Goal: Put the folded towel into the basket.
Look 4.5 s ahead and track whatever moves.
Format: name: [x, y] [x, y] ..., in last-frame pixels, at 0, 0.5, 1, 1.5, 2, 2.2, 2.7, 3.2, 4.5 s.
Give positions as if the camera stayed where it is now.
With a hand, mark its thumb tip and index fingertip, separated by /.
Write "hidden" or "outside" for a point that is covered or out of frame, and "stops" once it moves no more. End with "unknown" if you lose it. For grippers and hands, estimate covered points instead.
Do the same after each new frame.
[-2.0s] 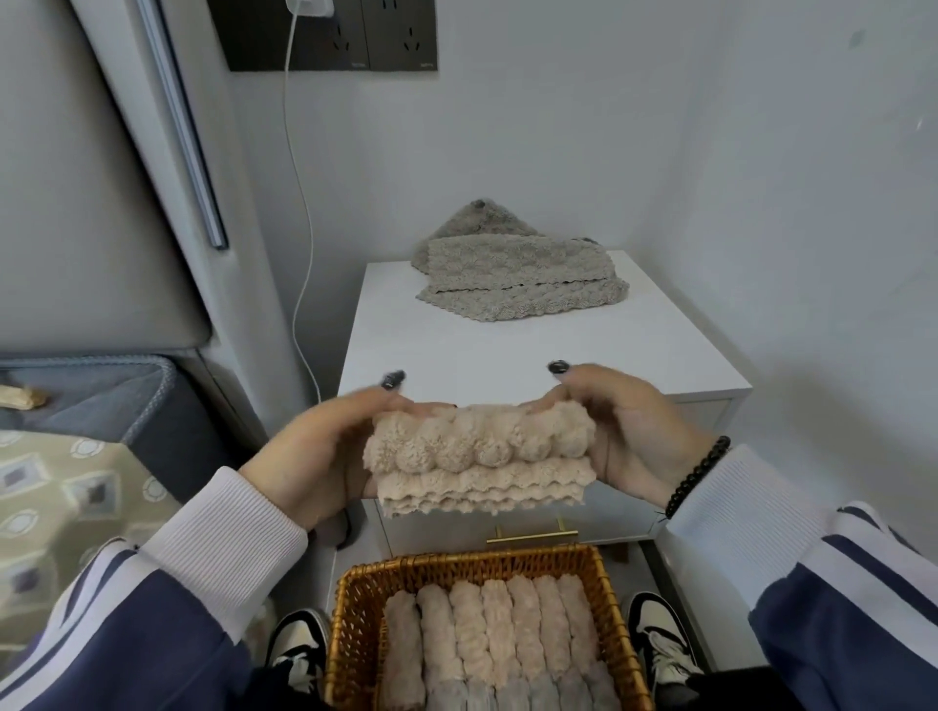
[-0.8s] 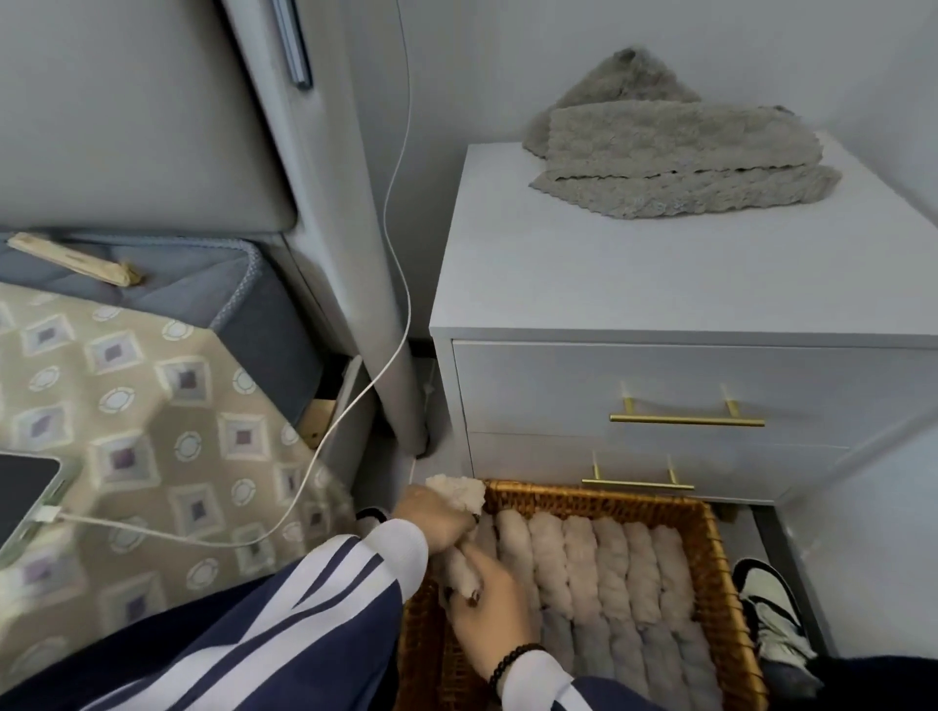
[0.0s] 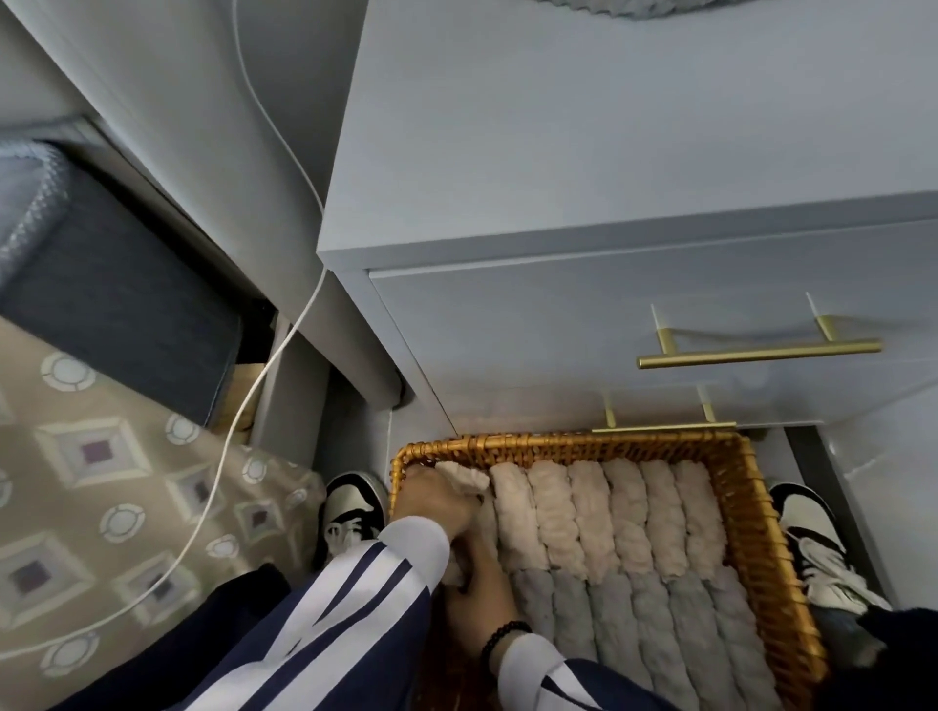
beige fluffy towel: [462, 506] [448, 492] [442, 497] [449, 482] [455, 479] [454, 478] [456, 483] [456, 566] [449, 517]
left hand: [465, 489]/[433, 476] [458, 495]/[433, 503] [463, 504]/[456, 522] [452, 501]/[442, 479] [470, 492]/[441, 488] [472, 484]/[459, 495] [489, 487]/[439, 494] [461, 508]/[456, 521] outside
right hand: [443, 578]/[436, 527] [453, 571]/[457, 532] [499, 590]/[478, 531] [473, 597]/[452, 539] [528, 565]/[514, 535] [501, 571]/[491, 517] [509, 578]/[496, 524] [542, 589]/[526, 541] [873, 94]/[833, 47]

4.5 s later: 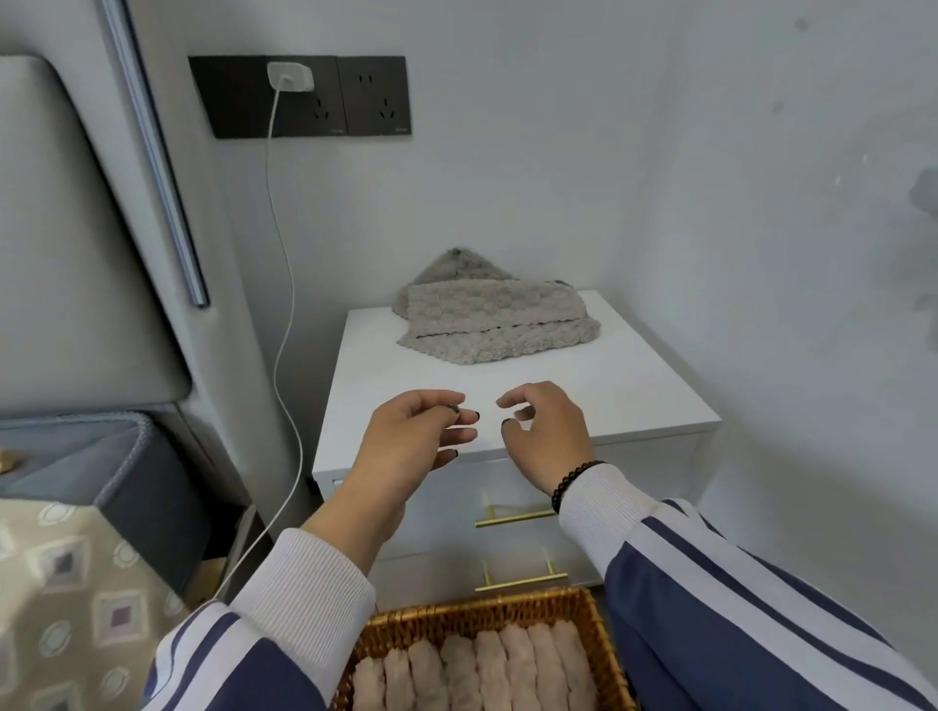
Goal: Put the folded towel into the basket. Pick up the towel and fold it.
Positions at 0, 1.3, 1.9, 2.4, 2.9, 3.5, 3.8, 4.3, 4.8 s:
gray fluffy towel: [494, 305] [451, 262] [505, 379] [531, 370] [499, 484] [469, 430] [464, 410] [469, 423] [464, 410]
left hand: [447, 410]/[465, 396] [369, 373]/[387, 353] [452, 414]/[437, 420] [395, 338]/[392, 333] [358, 344]/[357, 329] [355, 348]/[368, 360] [363, 344]/[371, 354] [363, 379]/[365, 378] [392, 403]/[394, 389]
right hand: [511, 415]/[498, 401] [474, 208]/[461, 209] [550, 329]/[533, 312] [666, 282]/[656, 289] [607, 336]/[602, 336] [556, 336]/[563, 343] [556, 311]/[538, 323] [556, 386]/[564, 377] [550, 394]/[547, 375]

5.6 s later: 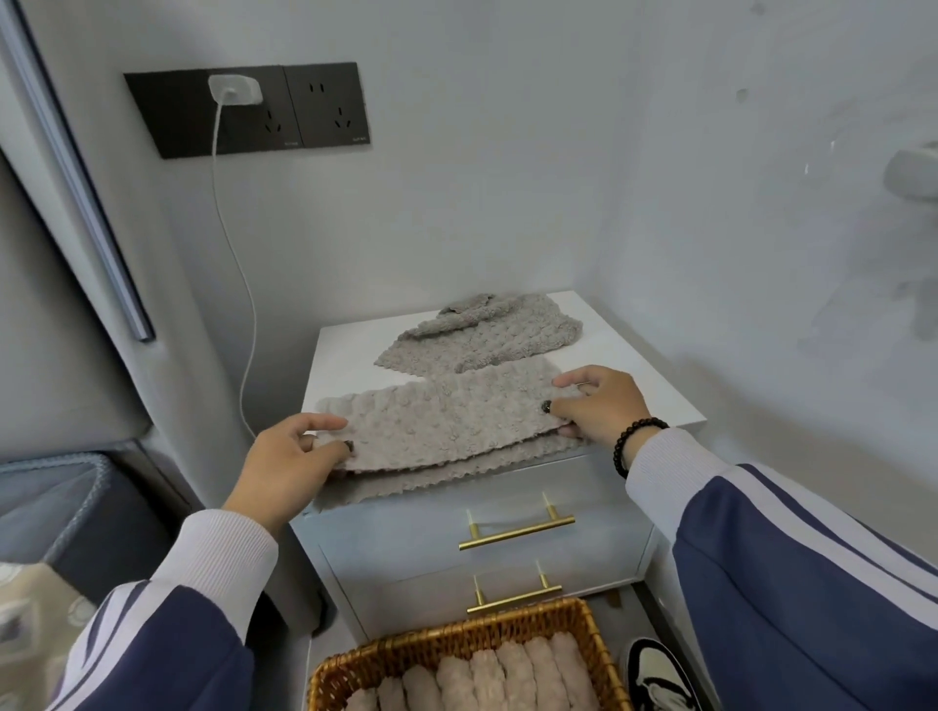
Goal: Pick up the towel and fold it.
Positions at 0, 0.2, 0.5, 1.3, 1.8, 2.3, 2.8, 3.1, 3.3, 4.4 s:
gray fluffy towel: [447, 428] [447, 429] [444, 433] [444, 433] [439, 431] [437, 435] [454, 447] [473, 473] [478, 486] [442, 498]
left hand: [346, 445]/[350, 425] [341, 451]/[350, 429] [341, 462]/[352, 439] [348, 399]/[346, 382] [402, 421]/[391, 384] [353, 423]/[336, 397] [343, 452]/[333, 440] [315, 466]/[329, 453] [318, 452]/[338, 442] [400, 427]/[429, 428]
right hand: [551, 408]/[552, 389] [559, 418]/[557, 398] [560, 426]/[557, 408] [537, 371]/[522, 362] [456, 405]/[450, 378] [520, 379]/[517, 362] [546, 408]/[565, 397] [605, 393]/[601, 396] [605, 408]/[602, 413] [441, 418]/[420, 396]

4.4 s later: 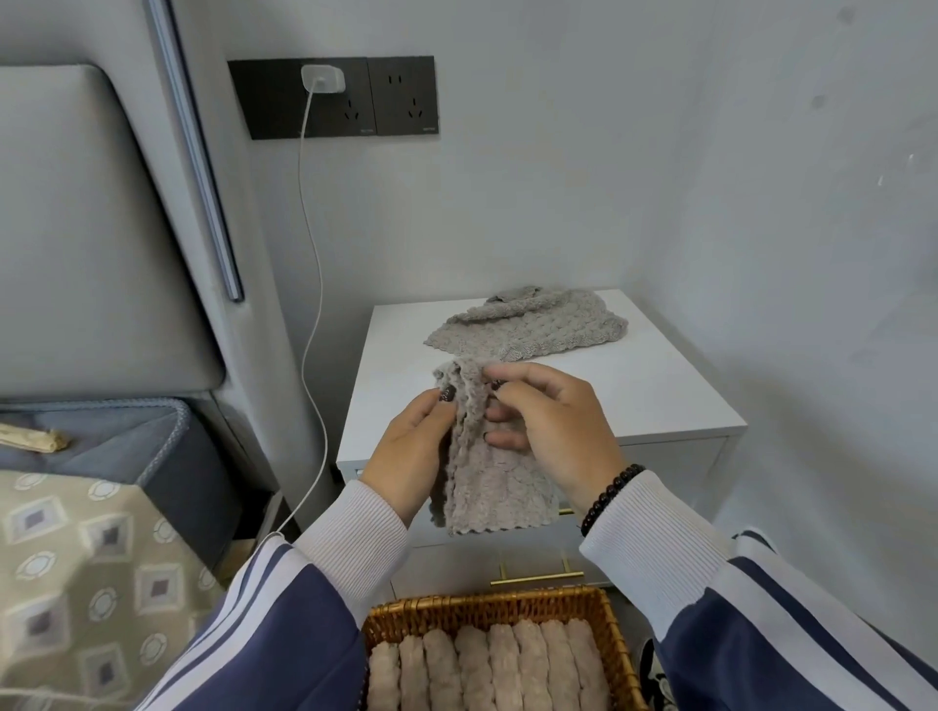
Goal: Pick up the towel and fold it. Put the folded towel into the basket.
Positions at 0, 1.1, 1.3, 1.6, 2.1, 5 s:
gray fluffy towel: [491, 462] [524, 464] [535, 532] [536, 503] [536, 442] outside
left hand: [454, 397]/[481, 401] [465, 414]/[457, 392] [521, 502]/[503, 457] [516, 440]/[499, 451] [475, 392]/[492, 399] outside
right hand: [494, 392]/[478, 370] [531, 428]/[538, 401] [530, 497]/[525, 457] [572, 497]/[567, 474] [566, 432]/[544, 430] outside

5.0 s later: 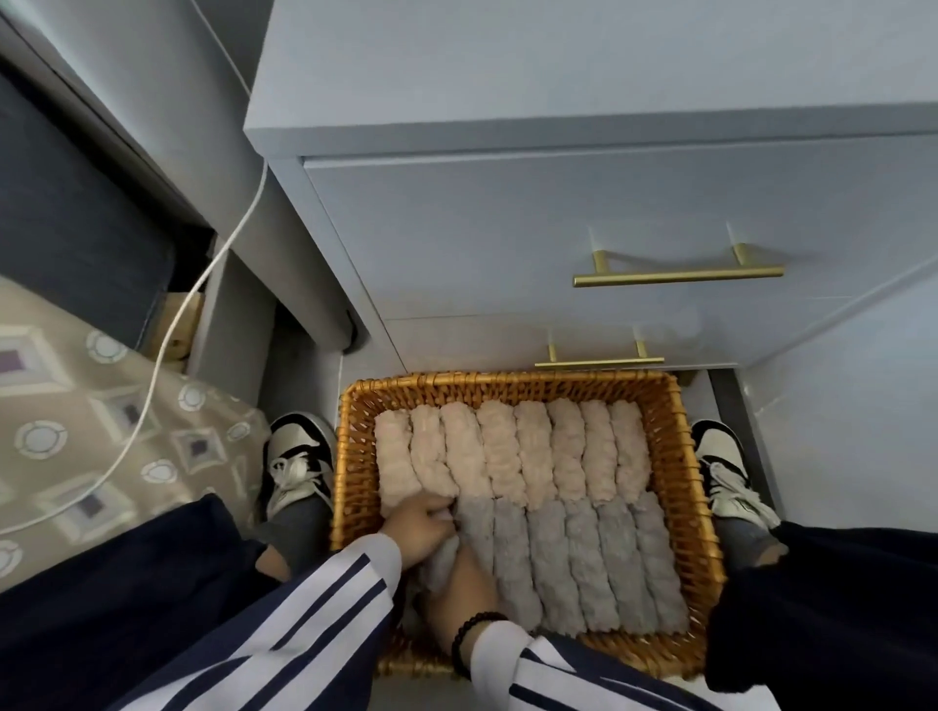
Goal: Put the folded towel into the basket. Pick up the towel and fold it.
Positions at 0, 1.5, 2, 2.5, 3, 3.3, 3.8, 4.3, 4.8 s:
gray fluffy towel: [437, 564] [457, 558] [483, 575] [482, 700] [482, 700] [482, 700] hidden hidden hidden
left hand: [452, 524]/[457, 506] [474, 498]/[456, 505] [459, 487]/[449, 500] [510, 419]/[524, 445] [605, 256]/[622, 304] [600, 20]/[663, 68] outside outside outside
right hand: [423, 565]/[433, 553] [462, 577]/[472, 564] [488, 575]/[492, 577] [582, 493]/[586, 505] [740, 335]/[709, 345] [854, 105]/[839, 95] outside outside outside

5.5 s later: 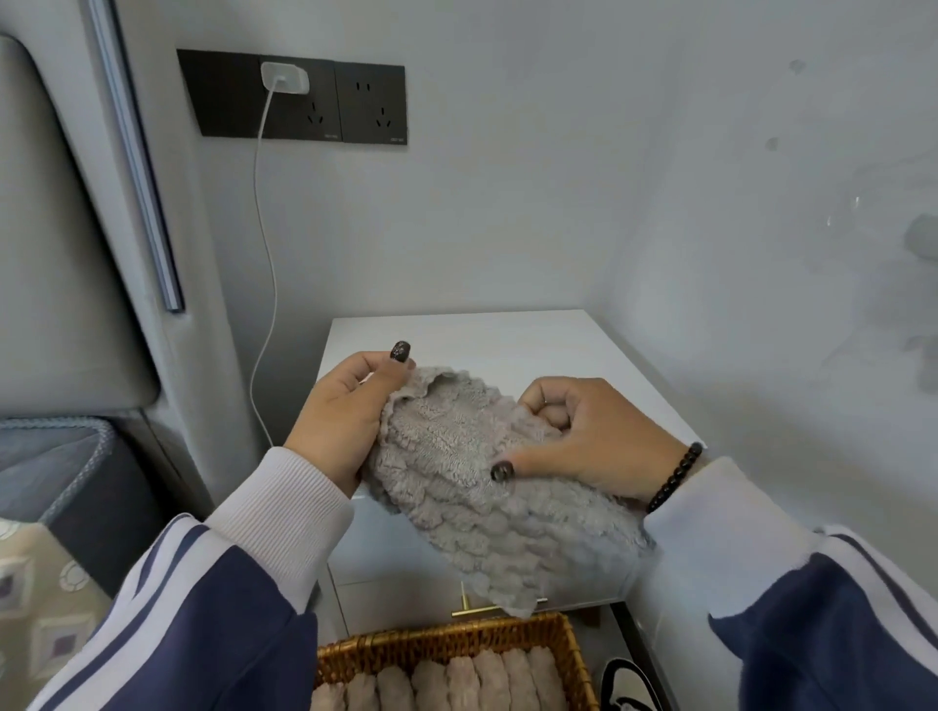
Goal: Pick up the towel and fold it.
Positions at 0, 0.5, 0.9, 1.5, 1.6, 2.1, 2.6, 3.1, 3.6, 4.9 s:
gray checker-textured towel: [491, 491] [459, 500] [465, 488] [441, 428] [442, 428] [455, 442] [455, 441] [457, 444] [457, 445] [461, 457]
left hand: [418, 352]/[417, 368] [427, 412]/[414, 395] [373, 410]/[339, 436] [357, 356]/[360, 352] [355, 358]/[358, 352] [341, 413]/[356, 392] [347, 498]/[377, 476] [349, 418]/[363, 402] [405, 418]/[395, 380] [357, 469]/[349, 433]
right hand: [486, 469]/[519, 439] [607, 394]/[606, 394] [571, 400]/[593, 398] [506, 340]/[507, 332] [518, 333]/[515, 332] [540, 390]/[553, 373] [552, 424]/[557, 405] [564, 397]/[559, 380] [456, 414]/[434, 387] [551, 437]/[574, 410]

